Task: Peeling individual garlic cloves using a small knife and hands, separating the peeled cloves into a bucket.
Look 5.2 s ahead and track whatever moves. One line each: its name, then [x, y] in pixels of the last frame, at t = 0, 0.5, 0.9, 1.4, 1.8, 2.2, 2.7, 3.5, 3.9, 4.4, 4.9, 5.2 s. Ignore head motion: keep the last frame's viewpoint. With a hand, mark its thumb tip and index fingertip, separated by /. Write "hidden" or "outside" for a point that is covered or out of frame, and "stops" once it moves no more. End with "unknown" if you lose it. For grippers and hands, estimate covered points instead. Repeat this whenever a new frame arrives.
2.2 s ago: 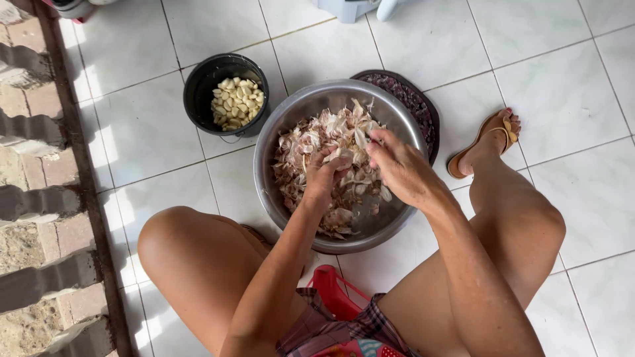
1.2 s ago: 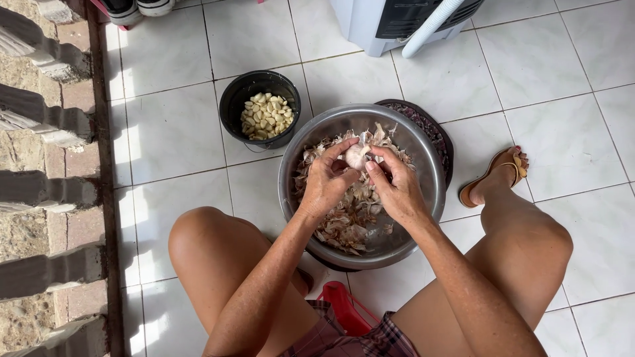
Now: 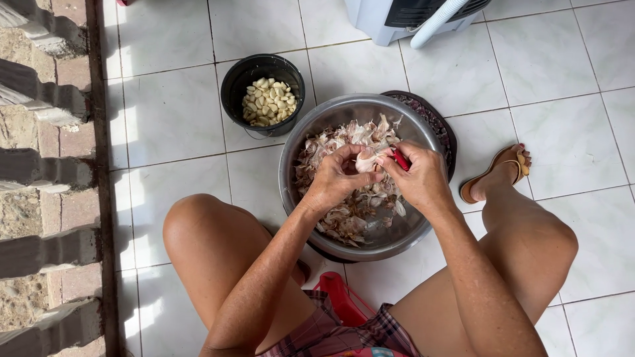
small red-handled knife: [401, 160] [417, 158] [399, 159] [409, 163] [392, 167] [395, 166] [401, 163] [405, 158] [398, 163] [402, 163] [427, 156] [417, 159]
garlic bulb: [367, 162] [373, 158] [370, 158] [351, 156] [366, 160] [366, 161] [368, 162] [356, 152] [363, 153] [363, 152] [380, 167] [360, 155]
left hand: [383, 181]/[374, 157] [381, 170]/[376, 144] [387, 170]/[369, 145] [361, 161]/[365, 135] [372, 175]/[359, 153] [371, 173]/[359, 152] [362, 173]/[364, 150] [365, 163]/[360, 137] [368, 158]/[361, 140] [372, 164]/[353, 140] [384, 181]/[382, 154] [364, 169]/[358, 145]
right hand: [381, 156]/[383, 154] [388, 146]/[389, 148] [392, 157]/[394, 155] [394, 159]/[387, 156] [381, 164]/[385, 162] [380, 167]/[385, 160] [385, 167]/[387, 170] [386, 164]/[383, 152] [381, 153]/[381, 155] [383, 158]/[383, 150] [404, 146]/[405, 144] [395, 157]/[394, 149]

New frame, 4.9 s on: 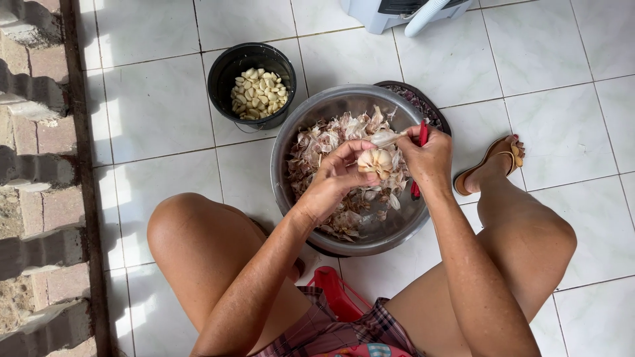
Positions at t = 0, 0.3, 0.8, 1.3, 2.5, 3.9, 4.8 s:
small red-handled knife: [422, 149] [411, 152] [400, 162] [390, 167] [392, 170] [397, 173] [374, 154]
garlic bulb: [374, 163] [353, 150] [363, 163] [358, 171] [329, 150] [332, 161] [337, 163]
left hand: [379, 177]/[376, 149] [358, 164]/[351, 139] [366, 175]/[371, 139] [369, 177]/[367, 144] [345, 163]/[338, 140] [359, 153]/[359, 148] [363, 152]/[363, 146]
right hand: [398, 139]/[400, 137] [389, 151]/[388, 143] [365, 160]/[372, 157] [356, 165]/[363, 163] [371, 156]/[365, 148] [392, 145]/[375, 134] [369, 158]/[364, 138]

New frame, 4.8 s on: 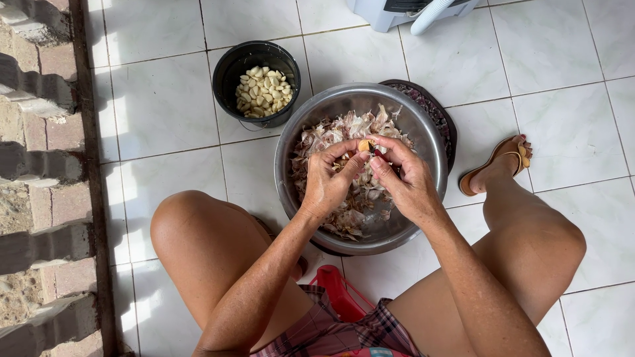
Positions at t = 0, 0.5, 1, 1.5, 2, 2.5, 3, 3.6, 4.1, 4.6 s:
small red-handled knife: [378, 154] [394, 191] [393, 185] [413, 185] [393, 189] [390, 186] [386, 178] [396, 183] [409, 177] [405, 157]
left hand: [367, 151]/[367, 145] [365, 152]/[361, 140] [360, 149]/[361, 145] [354, 157]/[354, 143] [354, 153]/[351, 140] [354, 153]/[349, 140] [361, 150]/[360, 143] [370, 161]/[360, 144] [349, 138]/[362, 143] [374, 162]/[370, 145]
right hand: [373, 157]/[368, 137] [379, 154]/[372, 141] [380, 154]/[371, 145] [398, 149]/[393, 131] [373, 159]/[367, 145] [373, 157]/[365, 147] [377, 156]/[364, 149] [381, 154]/[373, 145] [397, 140]/[390, 132] [379, 155]/[382, 155]

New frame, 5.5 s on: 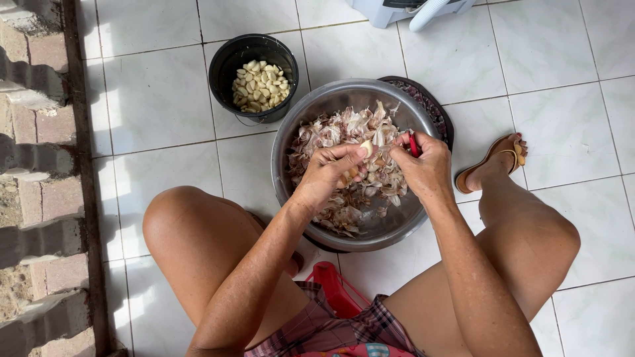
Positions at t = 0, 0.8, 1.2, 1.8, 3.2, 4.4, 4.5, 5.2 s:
small red-handled knife: [413, 147] [401, 158] [401, 167] [380, 162] [393, 190] [432, 164] [424, 194] [398, 156]
garlic bulb: [350, 174] [337, 163] [341, 157] [336, 154] hidden hidden hidden hidden
left hand: [363, 152]/[369, 149] [345, 146]/[352, 133] [375, 154]/[370, 137] [363, 146]/[357, 139] [357, 146]/[355, 135] [364, 158]/[364, 141] [364, 159]/[363, 139] [368, 170]/[369, 148]
right hand: [394, 152]/[395, 150] [374, 159]/[378, 144] [373, 150]/[371, 149] [370, 160]/[368, 140] [373, 156]/[371, 135] [427, 128]/[418, 113] [402, 142]/[398, 124] [375, 158]/[377, 156]

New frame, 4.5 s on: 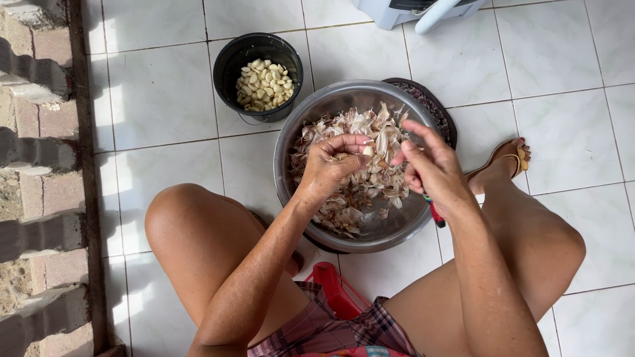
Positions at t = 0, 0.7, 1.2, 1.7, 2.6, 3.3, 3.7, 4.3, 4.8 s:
small red-handled knife: [429, 196] [403, 157] [415, 158] [406, 163] [411, 165] [388, 161] [387, 160] [395, 176] [392, 175]
garlic bulb: hidden hidden [301, 135] [364, 159] [338, 155] [344, 158] [346, 157] [345, 168] hidden
garlic clove: hidden hidden hidden hidden [384, 142] [366, 146] [367, 146] [371, 146] [357, 137]
left hand: [368, 160]/[368, 140] [373, 171]/[374, 149] [290, 103]/[312, 116] [370, 178]/[378, 141] [376, 149]/[368, 139] [372, 153]/[366, 139] [370, 151]/[365, 137] [368, 142]/[368, 140] [357, 147]/[353, 134]
right hand: [407, 144]/[404, 126] [380, 159]/[382, 158] [395, 153]/[389, 146] [371, 165]/[380, 153] [394, 142]/[390, 132] [379, 163]/[375, 137] [377, 159]/[372, 141] [387, 151]/[378, 140] [373, 159]/[374, 135]

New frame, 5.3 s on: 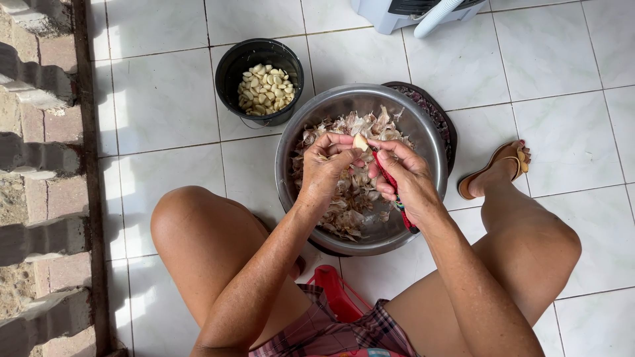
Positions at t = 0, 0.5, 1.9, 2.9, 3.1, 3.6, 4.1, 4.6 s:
small red-handled knife: [389, 176] [388, 177] [398, 200] hidden hidden hidden hidden hidden
garlic clove: [360, 143] [358, 146] [367, 150] [363, 149] [355, 154] [356, 154] [355, 154] [357, 143]
left hand: [361, 151]/[355, 142] [364, 153]/[360, 143] [373, 163]/[364, 156] [362, 154]/[367, 139] [372, 158]/[371, 141] [357, 159]/[359, 138] [357, 159]/[356, 132] [357, 150]/[350, 132]
right hand: [381, 152]/[368, 142] [381, 153]/[366, 146] [384, 153]/[373, 144] [382, 155]/[377, 145] [374, 160]/[370, 150] [370, 164]/[369, 146] [371, 165]/[365, 155] [389, 153]/[382, 145]

